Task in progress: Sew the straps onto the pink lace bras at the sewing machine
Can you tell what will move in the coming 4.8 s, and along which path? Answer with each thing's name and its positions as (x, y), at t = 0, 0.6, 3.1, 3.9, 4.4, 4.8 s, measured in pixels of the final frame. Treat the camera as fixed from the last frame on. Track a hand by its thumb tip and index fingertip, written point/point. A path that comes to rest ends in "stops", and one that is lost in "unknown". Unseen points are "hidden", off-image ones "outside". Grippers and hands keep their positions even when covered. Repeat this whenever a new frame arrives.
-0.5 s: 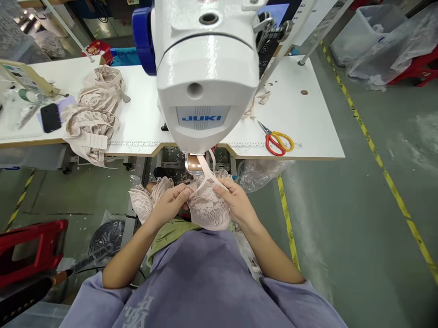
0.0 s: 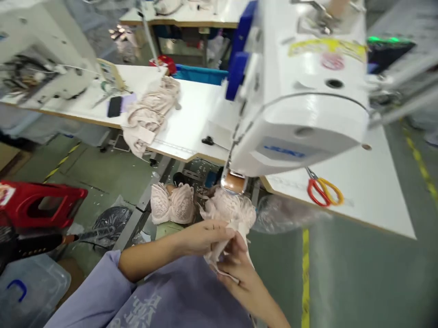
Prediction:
pink lace bra: (227, 239) (205, 233) (216, 202) (218, 206) (221, 201) (222, 202)
left hand: (230, 224)/(238, 244) (102, 151)/(105, 151) (224, 209)/(223, 208) (226, 221)/(221, 226) (225, 216)/(213, 221) (229, 218)/(222, 221)
right hand: (219, 268)/(214, 270) (235, 243)/(233, 246) (227, 216)/(222, 212) (228, 223)/(226, 225) (233, 219)/(229, 219) (236, 222)/(240, 220)

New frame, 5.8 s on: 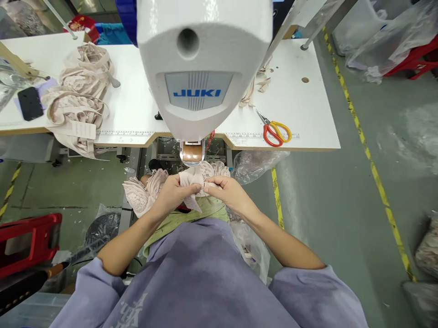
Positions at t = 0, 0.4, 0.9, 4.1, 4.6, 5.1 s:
pink lace bra: (192, 182) (189, 182) (177, 163) (182, 158) (181, 158) (185, 160)
left hand: (203, 187)/(196, 191) (188, 189)/(186, 177) (182, 190)/(182, 162) (194, 168)/(193, 149) (192, 169)/(191, 149) (194, 172)/(185, 145)
right hand: (203, 187)/(201, 188) (204, 184)/(202, 183) (202, 155)/(207, 161) unknown

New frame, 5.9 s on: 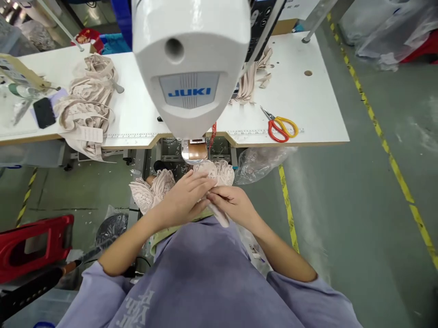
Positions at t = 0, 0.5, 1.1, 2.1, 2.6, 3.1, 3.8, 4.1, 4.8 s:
pink lace bra: (212, 185) (207, 188) (203, 185) (201, 178) (200, 181) (197, 182) (192, 183) (191, 182) (188, 182)
red and yellow scissors: (279, 126) (279, 126) (279, 126) (279, 126) (272, 126) (220, 202) (216, 203) (203, 203) (207, 196)
left hand: (208, 200)/(213, 188) (194, 196)/(191, 199) (195, 195)/(195, 194) (193, 184)/(193, 198) (188, 180)/(190, 188) (186, 179)/(188, 189) (183, 182)/(178, 192) (183, 180)/(183, 192) (180, 179)/(179, 191)
right hand: (208, 193)/(206, 202) (238, 173)/(235, 177) (202, 194)/(198, 193) (197, 193)/(193, 193) (277, 128)/(279, 123) (227, 211)/(226, 198) (225, 211)/(223, 197) (212, 211)/(211, 195) (216, 203)/(216, 193)

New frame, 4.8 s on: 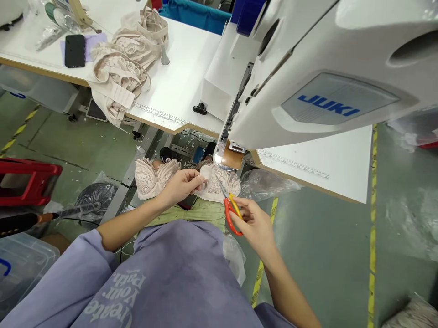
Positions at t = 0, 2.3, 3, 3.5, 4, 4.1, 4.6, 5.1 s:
pink lace bra: (214, 183) (214, 161) (214, 160) (216, 160) (215, 160) (214, 159) (218, 158) (221, 158)
red and yellow scissors: (231, 206) (340, 149) stops
left hand: (207, 177)/(200, 188) (222, 180)/(228, 158) (220, 177)/(229, 155) (220, 176)/(230, 155) (220, 177)/(230, 156) (220, 175)/(229, 156) (222, 175)/(235, 156) (225, 179)/(225, 142)

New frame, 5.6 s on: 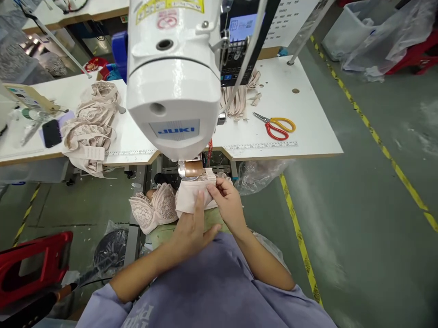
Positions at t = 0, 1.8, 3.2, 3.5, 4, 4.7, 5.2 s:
pink lace bra: (197, 195) (244, 211) (213, 243) (230, 226) (216, 215) (201, 218) (201, 188)
pink bra strap: hidden hidden hidden hidden (251, 104) (212, 190) (203, 169)
left hand: (217, 224)/(202, 193) (183, 200)/(186, 192) (204, 204)/(202, 214) (218, 200)/(214, 211) (214, 203)/(216, 203) (213, 200)/(209, 212) (187, 178)/(192, 168)
right hand: (209, 185)/(206, 186) (349, 203)/(322, 186) (209, 253)/(225, 256) (243, 127)/(243, 130) (248, 109)/(252, 113) (223, 198)/(202, 207) (205, 159)/(206, 162)

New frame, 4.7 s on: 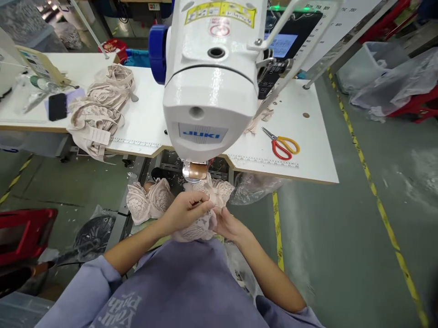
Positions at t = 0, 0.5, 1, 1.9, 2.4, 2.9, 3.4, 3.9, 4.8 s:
pink lace bra: (198, 219) (203, 189) (196, 194) (196, 192) (196, 190) (202, 186) stops
pink bra strap: (213, 193) (209, 171) hidden hidden hidden hidden hidden hidden hidden
left hand: (214, 204)/(207, 214) (192, 177)/(197, 168) (188, 181)/(194, 167) (194, 174)/(202, 172) (193, 173)/(201, 171) (192, 175)/(197, 173) (186, 175)/(191, 173) (189, 178)/(193, 173) (205, 189)/(205, 171)
right hand: (223, 203)/(199, 208) (213, 163)/(212, 165) (204, 151)/(204, 148) unknown

